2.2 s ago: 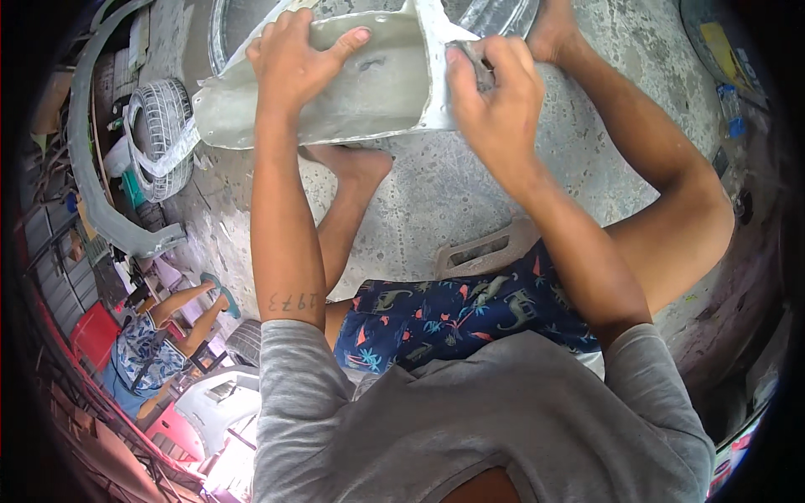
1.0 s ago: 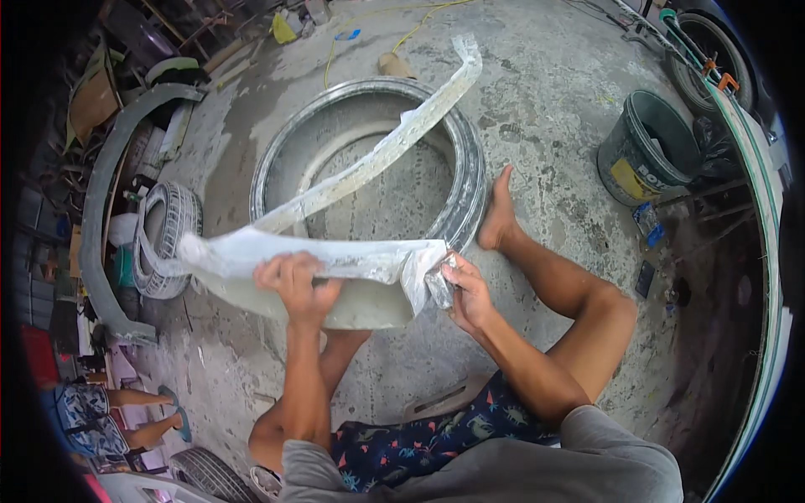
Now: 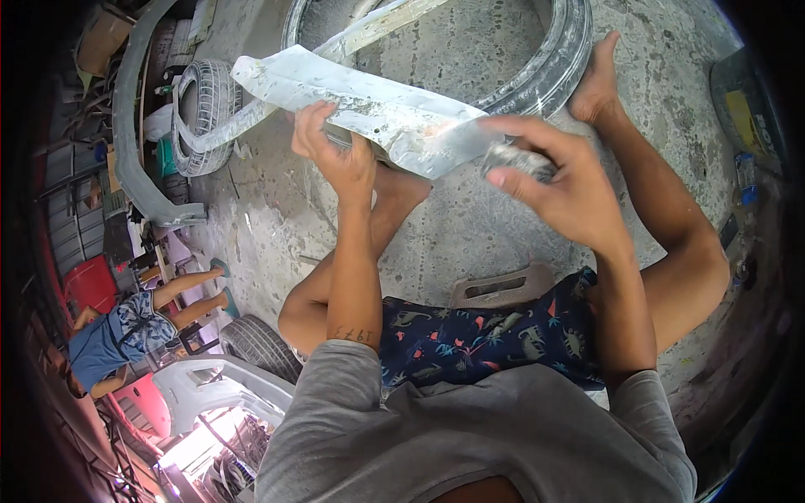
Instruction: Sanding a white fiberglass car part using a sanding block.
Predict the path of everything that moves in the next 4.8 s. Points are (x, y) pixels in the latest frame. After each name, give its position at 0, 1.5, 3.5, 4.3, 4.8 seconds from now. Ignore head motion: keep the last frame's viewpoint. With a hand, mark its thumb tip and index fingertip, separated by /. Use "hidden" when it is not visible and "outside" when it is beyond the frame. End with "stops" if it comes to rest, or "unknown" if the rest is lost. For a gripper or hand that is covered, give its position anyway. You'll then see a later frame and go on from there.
white fiberglass car part: (367, 107) (385, 149) (415, 155) (388, 150) (395, 156)
gray sanding block: (518, 161) (497, 173) (465, 165) (498, 195) (449, 162)
left hand: (360, 117)/(335, 104) (342, 80)/(318, 69) (342, 74)/(329, 69) (342, 80)/(330, 81) (341, 77)/(332, 78)
right hand: (496, 167)/(492, 126) (494, 125)/(486, 105) (443, 163)/(450, 161) (479, 202)/(477, 150) (419, 160)/(424, 135)

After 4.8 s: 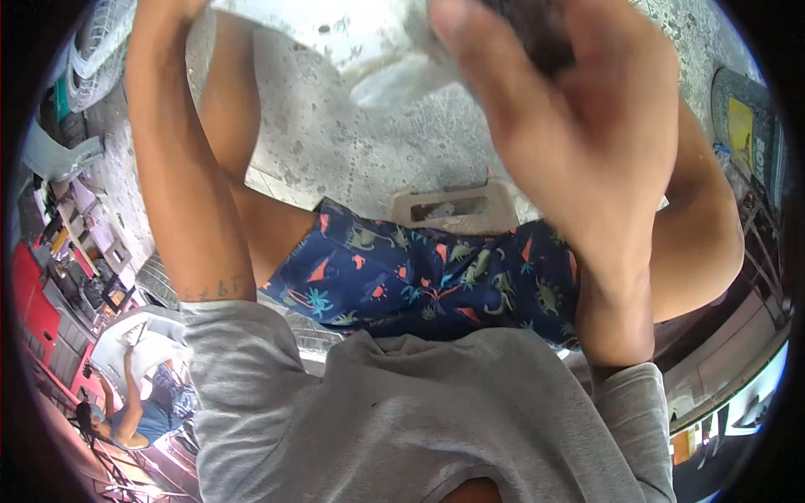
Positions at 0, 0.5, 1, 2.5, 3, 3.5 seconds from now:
white fiberglass car part: (346, 25) (377, 27) (407, 31) (388, 32) hidden hidden
gray sanding block: (522, 31) (518, 88) (612, 110) (479, 53) (529, 70) (504, 62)
right hand: (458, 8)/outside outside (582, 79)/(590, 7) outside outside outside

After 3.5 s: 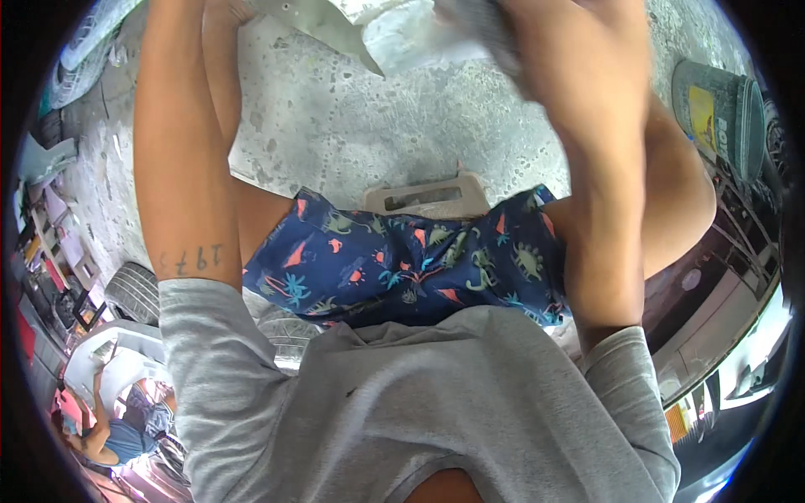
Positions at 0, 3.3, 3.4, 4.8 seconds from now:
white fiberglass car part: hidden hidden (379, 8) outside
gray sanding block: (491, 35) outside outside outside
right hand: outside (483, 2)/(511, 7) (471, 18)/(489, 4) outside

